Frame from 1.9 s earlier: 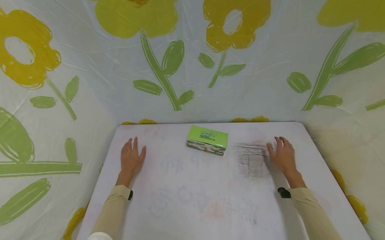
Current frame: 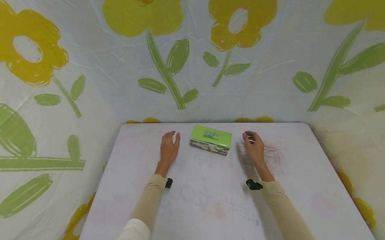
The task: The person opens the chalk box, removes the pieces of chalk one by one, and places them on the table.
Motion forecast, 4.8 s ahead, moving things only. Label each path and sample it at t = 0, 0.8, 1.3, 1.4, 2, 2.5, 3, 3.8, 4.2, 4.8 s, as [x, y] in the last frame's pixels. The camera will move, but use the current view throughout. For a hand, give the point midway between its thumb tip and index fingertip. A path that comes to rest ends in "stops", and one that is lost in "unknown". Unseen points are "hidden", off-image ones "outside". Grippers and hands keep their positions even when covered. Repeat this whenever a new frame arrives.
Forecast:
green cardboard chalk box: [211, 139] [211, 139] [211, 140] [211, 140] [210, 143] [210, 148] [209, 151] [209, 154] stops
left hand: [183, 133] [197, 133] [200, 136] [199, 137] [197, 143] [196, 148] [196, 153] [198, 156] stops
right hand: [251, 133] [238, 134] [237, 134] [237, 135] [235, 136] [235, 139] [235, 142] [230, 145] [220, 150] [217, 154]

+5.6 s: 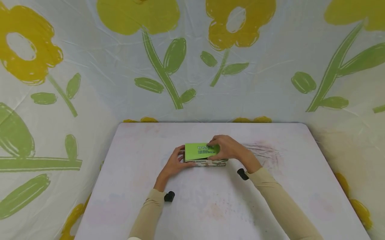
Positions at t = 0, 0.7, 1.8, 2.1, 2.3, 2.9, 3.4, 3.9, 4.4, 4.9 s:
right hand: [214, 153] [227, 142] [230, 137] [229, 136] [229, 136] [229, 138] [232, 142] [228, 151] [230, 152] [237, 154]

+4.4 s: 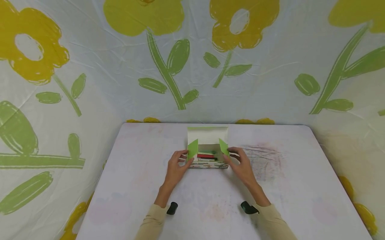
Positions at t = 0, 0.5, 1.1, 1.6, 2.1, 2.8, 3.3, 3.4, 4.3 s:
left hand: [197, 155] [194, 157] [192, 161] [192, 163] [193, 162] [198, 164] stops
right hand: [233, 153] [239, 155] [243, 160] [239, 162] [239, 163] [228, 157] [217, 152] [215, 152] [211, 158]

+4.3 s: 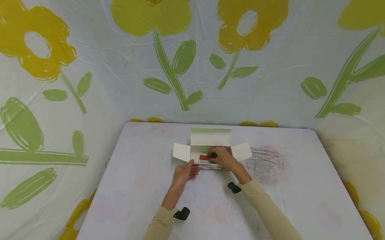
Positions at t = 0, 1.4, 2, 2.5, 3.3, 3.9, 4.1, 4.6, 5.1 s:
red chalk stick: [208, 157] [222, 144] [243, 137] [261, 143] [261, 157] [257, 160] stops
right hand: [214, 159] [229, 147] [250, 139] [269, 145] [268, 159] [268, 155] [267, 151] [260, 139] [240, 138]

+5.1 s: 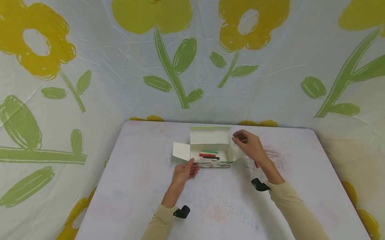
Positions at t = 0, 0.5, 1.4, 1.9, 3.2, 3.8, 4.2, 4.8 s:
black chalk stick: [211, 158] [211, 158] [209, 157] [210, 158] [223, 140] [245, 133] [256, 136] [264, 149]
right hand: [239, 137] [223, 150] [220, 157] [219, 159] [233, 145] [252, 139] [263, 141] [271, 153]

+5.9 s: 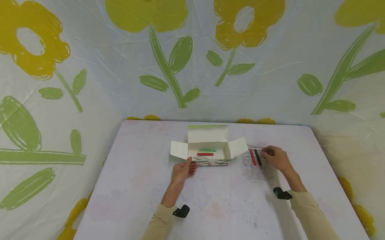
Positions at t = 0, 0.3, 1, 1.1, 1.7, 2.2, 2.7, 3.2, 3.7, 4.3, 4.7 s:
white chalk stick: hidden hidden hidden hidden hidden [205, 157] [204, 157] [206, 156] [210, 151] [224, 140] [236, 135]
right hand: [268, 153] [267, 144] [248, 133] [244, 134] [222, 146] [214, 155] [212, 157] [215, 156] [218, 152] [231, 142] [243, 137]

